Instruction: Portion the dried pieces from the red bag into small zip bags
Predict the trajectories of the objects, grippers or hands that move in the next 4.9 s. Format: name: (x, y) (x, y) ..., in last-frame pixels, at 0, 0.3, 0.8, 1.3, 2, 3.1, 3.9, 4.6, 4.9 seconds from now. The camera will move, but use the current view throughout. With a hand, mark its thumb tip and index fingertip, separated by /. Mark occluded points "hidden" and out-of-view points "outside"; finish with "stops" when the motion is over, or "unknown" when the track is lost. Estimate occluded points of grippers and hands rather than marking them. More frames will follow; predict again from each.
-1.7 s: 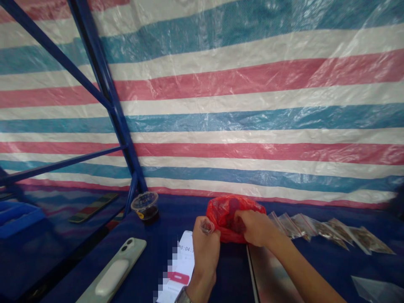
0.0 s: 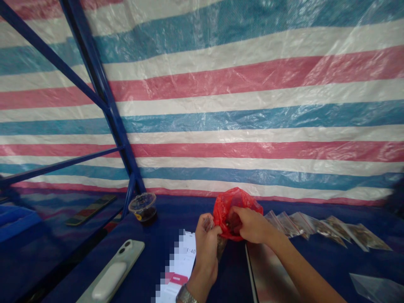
small clear zip bag: (211, 229) (212, 225) (221, 229) (219, 229) (220, 229) (217, 223) (202, 218) (186, 213) (179, 215)
small clear plastic scoop: hidden (235, 220) (228, 220) (227, 214) (237, 214) hidden (235, 230) hidden hidden
left hand: (222, 229)/(214, 223) (226, 225)/(218, 221) (232, 224)/(228, 224) (231, 226)/(227, 224) (230, 224)/(228, 224) (224, 220)/(222, 221) (215, 211)/(209, 211) (199, 205)/(193, 203) (191, 207)/(187, 205)
right hand: (242, 230)/(231, 221) (241, 223)/(235, 218) (235, 226)/(230, 222) (235, 217)/(226, 217) (240, 213)/(233, 210) unknown

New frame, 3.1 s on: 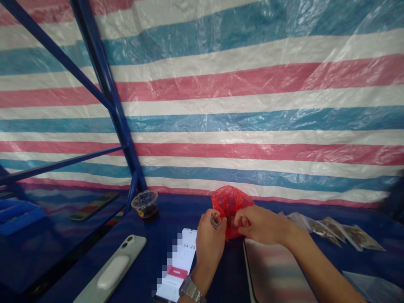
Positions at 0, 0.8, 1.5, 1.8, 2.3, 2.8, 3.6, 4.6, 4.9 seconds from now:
small clear zip bag: (216, 221) (202, 215) (187, 210) (180, 211) (174, 213) (174, 213) (177, 214) stops
left hand: (223, 218)/(221, 219) (215, 208)/(209, 209) (200, 203)/(194, 201) (192, 204)/(188, 203) (187, 206)/(183, 204) (186, 207)/(182, 205) (189, 207)/(186, 205) stops

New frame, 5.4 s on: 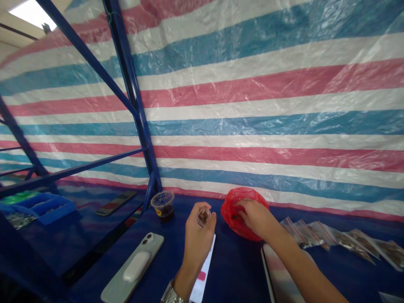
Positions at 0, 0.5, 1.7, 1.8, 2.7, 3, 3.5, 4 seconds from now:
small clear zip bag: (203, 216) (253, 240) (299, 277) (299, 277) (294, 278) (269, 247) (248, 218) (250, 222)
left hand: (216, 211)/(211, 208) (268, 250)/(248, 212) (266, 250)/(278, 260) (265, 248)/(276, 259) (267, 249)/(275, 258) (258, 226)/(263, 230) (245, 212)/(249, 225) (246, 212)/(251, 223)
right hand: (243, 209)/(236, 206) (256, 236)/(251, 240) (331, 247)/(320, 250) (333, 248)/(323, 253) (304, 256)/(303, 265) (271, 224)/(268, 231) (246, 205)/(252, 209) (246, 206)/(254, 213)

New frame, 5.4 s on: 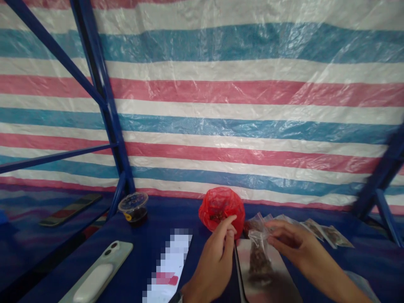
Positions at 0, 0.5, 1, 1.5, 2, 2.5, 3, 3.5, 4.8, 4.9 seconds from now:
small clear zip bag: (259, 255) (258, 258) (258, 258) (258, 258) (255, 255) (226, 220) (228, 225) (227, 225) (243, 226) (255, 235)
left hand: (230, 228)/(235, 217) (227, 228)/(235, 227) (230, 234)/(239, 236) (232, 236)/(243, 242) (241, 239)/(245, 239) (224, 212)/(229, 219) (225, 215)/(230, 219) (227, 220)/(232, 227) (225, 226)/(228, 211) (223, 225)/(226, 212)
right hand: (267, 236)/(260, 224) (292, 234)/(285, 232) (286, 240)/(278, 237) (275, 238)/(272, 248) (260, 233)/(257, 242) (227, 203)/(227, 213) (227, 208)/(229, 220) (227, 210)/(230, 222) (252, 216)/(251, 221) (262, 219)/(261, 229)

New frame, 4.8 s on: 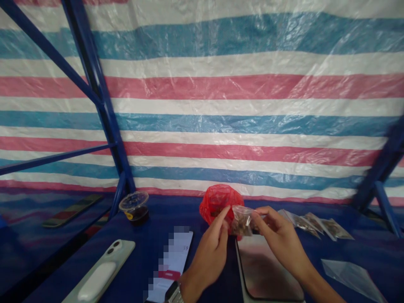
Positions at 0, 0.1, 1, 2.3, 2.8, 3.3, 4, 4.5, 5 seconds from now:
small clear zip bag: (243, 221) (256, 230) (262, 261) (262, 261) (262, 261) (262, 261) (226, 214) stops
left hand: (226, 222)/(228, 207) (224, 222)/(227, 209) (226, 227)/(232, 226) (224, 244)/(236, 245) (211, 239)/(215, 246) (231, 243)/(239, 251) (220, 207)/(228, 222) (221, 206)/(225, 212) (224, 211)/(228, 216)
right hand: (252, 211)/(251, 217) (262, 214)/(261, 224) (279, 227)/(272, 234) (271, 231)/(269, 239) (272, 231)/(270, 236) (265, 235)/(264, 246) (228, 196)/(229, 208) (223, 201)/(226, 212) (225, 204)/(227, 215)

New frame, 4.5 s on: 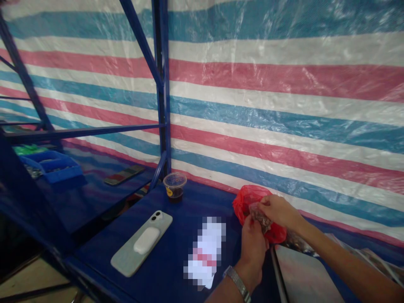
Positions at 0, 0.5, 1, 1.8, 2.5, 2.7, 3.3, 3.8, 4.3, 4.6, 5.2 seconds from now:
small clear zip bag: (259, 216) (261, 219) (261, 216) (306, 275) (305, 277) (305, 277) (304, 276) (259, 224) (252, 225) (250, 222) (244, 220)
left hand: (264, 209)/(265, 216) (265, 215)/(266, 220) (260, 220)/(252, 202) (271, 234)/(274, 220) (262, 230)/(268, 222) (261, 229)/(268, 222) (275, 241)/(282, 238) (263, 216)/(261, 215) (255, 215)/(254, 224) (255, 212)/(252, 219) (248, 209)/(247, 208)
right hand: (260, 203)/(263, 216) (262, 206)/(265, 219) (266, 203)/(263, 213) (331, 272)/(329, 286) (361, 264)/(345, 270) (355, 263)/(340, 270) (321, 262)/(315, 274) (272, 209)/(262, 215) (261, 222)/(256, 220) (269, 215)/(255, 207) (263, 219)/(247, 212)

